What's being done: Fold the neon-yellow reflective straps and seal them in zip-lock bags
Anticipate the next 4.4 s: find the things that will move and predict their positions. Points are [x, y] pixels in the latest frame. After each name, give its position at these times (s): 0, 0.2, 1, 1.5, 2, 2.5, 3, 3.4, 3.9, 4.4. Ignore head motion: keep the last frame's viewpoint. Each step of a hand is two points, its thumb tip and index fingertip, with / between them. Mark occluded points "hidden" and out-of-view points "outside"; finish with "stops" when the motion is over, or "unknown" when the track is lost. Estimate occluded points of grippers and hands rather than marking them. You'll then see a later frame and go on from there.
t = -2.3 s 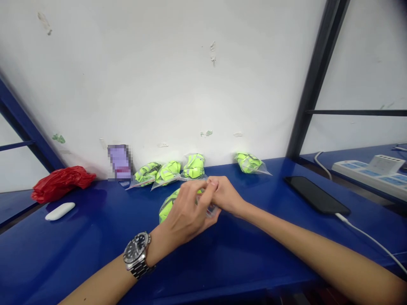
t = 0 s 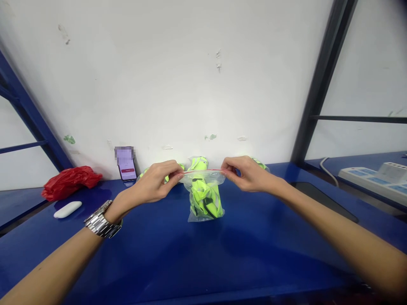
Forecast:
left hand: [182, 175]/[181, 180] [184, 175]/[183, 181] [184, 177]/[188, 180] [187, 177]/[187, 181] [186, 178]/[186, 183] [191, 178]/[189, 183] [197, 180]/[194, 183] [197, 179]/[192, 187] [200, 180]/[195, 188] [182, 177]/[183, 184]
right hand: [224, 173]/[226, 177] [222, 174]/[222, 178] [217, 175]/[217, 178] [217, 175]/[219, 178] [214, 178]/[217, 181] [207, 178]/[209, 182] [205, 179]/[208, 183] [203, 180]/[207, 183] [215, 181]/[207, 181] [225, 178]/[218, 180]

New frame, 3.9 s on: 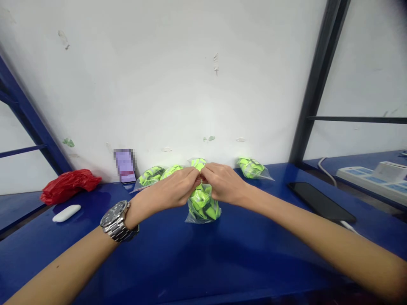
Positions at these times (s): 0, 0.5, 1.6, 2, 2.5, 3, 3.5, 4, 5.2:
zip-lock bag of folded neon straps: [203, 202] [203, 202] [221, 160] [215, 175] stops
neon-yellow reflective strap with black buckle: [251, 168] [251, 168] [251, 168] [251, 168] [246, 164] [181, 201] [175, 200] [177, 196] [186, 197]
clear zip-lock bag: [255, 170] [255, 170] [255, 170] [255, 170] [247, 166] [193, 207] [187, 202] [184, 197] [193, 197]
left hand: [201, 182]/[195, 189] [182, 179]/[183, 186] [196, 192]/[196, 186] [193, 210]/[192, 209] [189, 208]/[188, 208] [195, 213]/[186, 224] [205, 217]/[196, 216] [194, 207]/[191, 216] [182, 206]/[179, 216]
right hand: [215, 182]/[207, 183] [225, 180]/[218, 181] [229, 170]/[219, 156] [221, 184]/[213, 164] [251, 165]/[249, 163] [199, 195]/[210, 193] [195, 200]/[198, 190] [200, 203]/[202, 209] [214, 196]/[217, 197]

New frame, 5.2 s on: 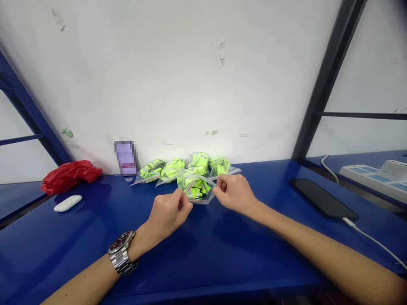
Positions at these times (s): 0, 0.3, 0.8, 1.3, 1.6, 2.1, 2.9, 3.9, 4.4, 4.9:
neon-yellow reflective strap with black buckle: [195, 186] [200, 187] [192, 189] [190, 191] [197, 187] [221, 197] [203, 227] [201, 199] [195, 195] [183, 214]
clear zip-lock bag: [198, 188] [205, 190] [198, 189] [194, 192] [199, 188] [156, 165] [252, 150] [255, 169] stops
left hand: [184, 199]/[181, 208] [185, 193]/[187, 194] [174, 178]/[178, 191] [170, 180]/[170, 194] [171, 173]/[174, 183] [122, 157]/[130, 167] [193, 198]/[195, 177] [188, 166]/[180, 162] [188, 174]/[177, 173] [187, 186]/[182, 183]
right hand: [217, 189]/[220, 190] [213, 181]/[209, 183] [209, 182]/[219, 183] [200, 193]/[198, 186] [211, 184]/[212, 185] [222, 176]/[223, 181] [259, 153]/[258, 158] [205, 191]/[200, 167] unknown

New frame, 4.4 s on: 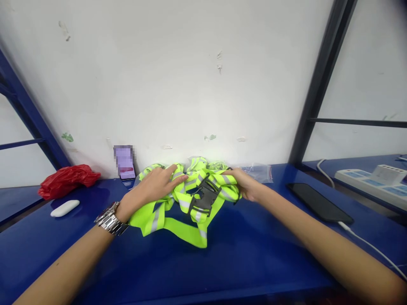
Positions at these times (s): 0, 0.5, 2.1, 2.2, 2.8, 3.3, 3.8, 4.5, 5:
neon-yellow reflective strap with black buckle: [194, 199] [183, 217] [185, 186] [187, 188] [185, 186] [183, 185] [185, 190] stops
left hand: [187, 179]/[176, 177] [187, 190]/[181, 188] [162, 157]/[156, 150] [163, 160]/[158, 152] [191, 200]/[188, 200] [200, 203]/[207, 203] [191, 201]/[190, 195] [189, 200]/[190, 196] [183, 202]/[184, 196]

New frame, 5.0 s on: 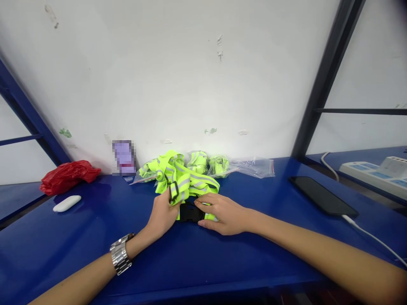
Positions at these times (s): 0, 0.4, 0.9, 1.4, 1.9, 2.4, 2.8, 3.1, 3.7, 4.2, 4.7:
left hand: [182, 197]/[182, 190] [196, 209]/[203, 200] [202, 220]/[206, 205] [193, 206]/[198, 192] [201, 216]/[204, 196] [207, 217]/[206, 210] [204, 219]/[210, 210] [206, 219]/[208, 208] [205, 218]/[206, 204] [200, 219]/[204, 220] [201, 221]/[191, 216]
right hand: [201, 225]/[194, 210] [200, 226]/[203, 222] [201, 227]/[202, 205] [205, 200]/[210, 220] [204, 193]/[198, 191] [198, 188]/[191, 181] [189, 219]/[182, 192] [201, 200]/[194, 184] [198, 195]/[197, 193] [186, 211]/[189, 207] [196, 202]/[200, 210]

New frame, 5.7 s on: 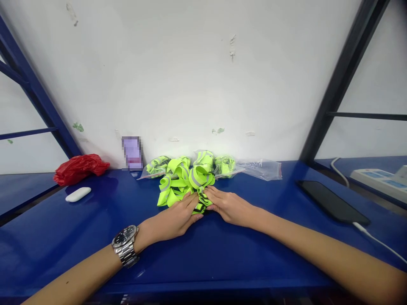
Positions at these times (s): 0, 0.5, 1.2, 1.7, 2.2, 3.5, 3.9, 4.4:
neon-yellow reflective strap with black buckle: [189, 186] [189, 186] [192, 185] [195, 194] [193, 191] [195, 191] [196, 193] [197, 197]
left hand: [201, 217]/[209, 199] [200, 219]/[202, 202] [188, 212]/[204, 198] [195, 203]/[196, 208] [193, 203]/[198, 204] [189, 211]/[195, 204] [191, 209]/[195, 202] [194, 202]/[194, 198]
right hand: [210, 208]/[200, 197] [205, 216]/[206, 205] [202, 213]/[209, 205] [200, 198]/[210, 209] [202, 199]/[202, 196] [209, 222]/[204, 202] [207, 207]/[216, 210] [204, 196]/[209, 191]

